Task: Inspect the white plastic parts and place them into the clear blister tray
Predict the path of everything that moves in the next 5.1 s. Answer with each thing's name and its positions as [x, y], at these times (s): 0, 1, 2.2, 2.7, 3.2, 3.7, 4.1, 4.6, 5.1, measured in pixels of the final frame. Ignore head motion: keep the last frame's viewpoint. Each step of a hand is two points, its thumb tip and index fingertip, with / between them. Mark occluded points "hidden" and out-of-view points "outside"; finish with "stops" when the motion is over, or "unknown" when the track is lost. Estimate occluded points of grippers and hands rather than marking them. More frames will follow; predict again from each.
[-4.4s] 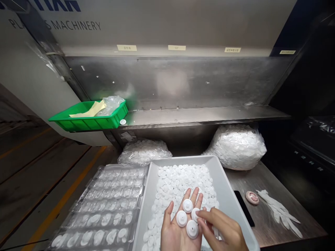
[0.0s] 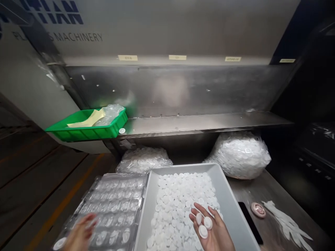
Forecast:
handful of white plastic discs: [204, 224] [179, 240] outside outside outside outside outside outside outside
left hand: [88, 221]/[94, 214] [176, 219]/[185, 202] [196, 248]/[206, 217] [200, 249]/[210, 214] [196, 236]/[206, 216] [195, 239]/[209, 221] [194, 237]/[208, 218] outside/[208, 218] outside/[206, 216]
right hand: [207, 204]/[195, 205] [188, 242]/[181, 225] [217, 248]/outside outside outside outside outside outside outside

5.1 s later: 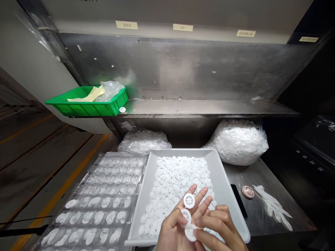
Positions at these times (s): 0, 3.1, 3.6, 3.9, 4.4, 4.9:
handful of white plastic discs: [188, 217] [185, 207] [185, 208] [184, 207] [184, 205] [187, 209]
left hand: [188, 218]/[197, 187] [182, 212]/[188, 189] [181, 213]/[188, 188] [180, 210]/[187, 188] [181, 209]/[187, 186] [182, 210]/[188, 185]

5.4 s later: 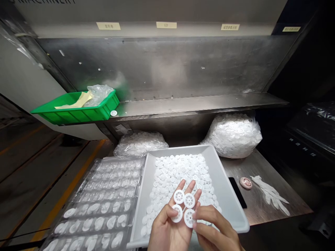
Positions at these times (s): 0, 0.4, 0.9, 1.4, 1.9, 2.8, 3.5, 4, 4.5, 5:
handful of white plastic discs: [184, 207] [184, 207] [185, 209] [186, 211] [187, 211] [186, 208] [197, 208] [195, 208] stops
left hand: [177, 208]/[186, 182] [176, 207]/[186, 183] [177, 206]/[188, 184] [178, 209]/[189, 186] [177, 205]/[190, 185] [176, 207]/[186, 184] [199, 211]/[186, 186] [185, 204]/[166, 184] [175, 197]/[183, 181] [175, 196]/[184, 180]
right hand: [200, 229]/[193, 231] [197, 229]/[193, 231] [189, 228]/[181, 223] [193, 224]/[181, 221] [194, 223]/[182, 221] [214, 203]/[207, 187] [215, 184]/[187, 171] [215, 184]/[194, 169] [214, 183]/[190, 169] [216, 185]/[193, 170]

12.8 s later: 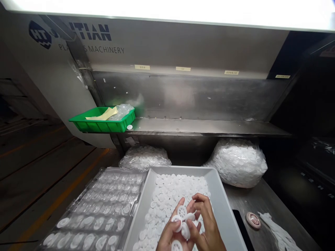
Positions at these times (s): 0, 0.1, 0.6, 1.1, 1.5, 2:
handful of white plastic discs: [182, 225] [183, 226] [185, 229] [187, 230] [187, 231] [185, 233]
left hand: [181, 216]/[180, 201] [182, 218]/[183, 201] [182, 222]/[182, 207] [184, 224]/[187, 206] [184, 222]/[187, 207] [181, 220]/[189, 206]
right hand: [189, 218]/[189, 217] [188, 219]/[188, 217] [193, 226]/[188, 223] [193, 226]/[194, 222] [192, 230]/[193, 224] [198, 206]/[195, 218]

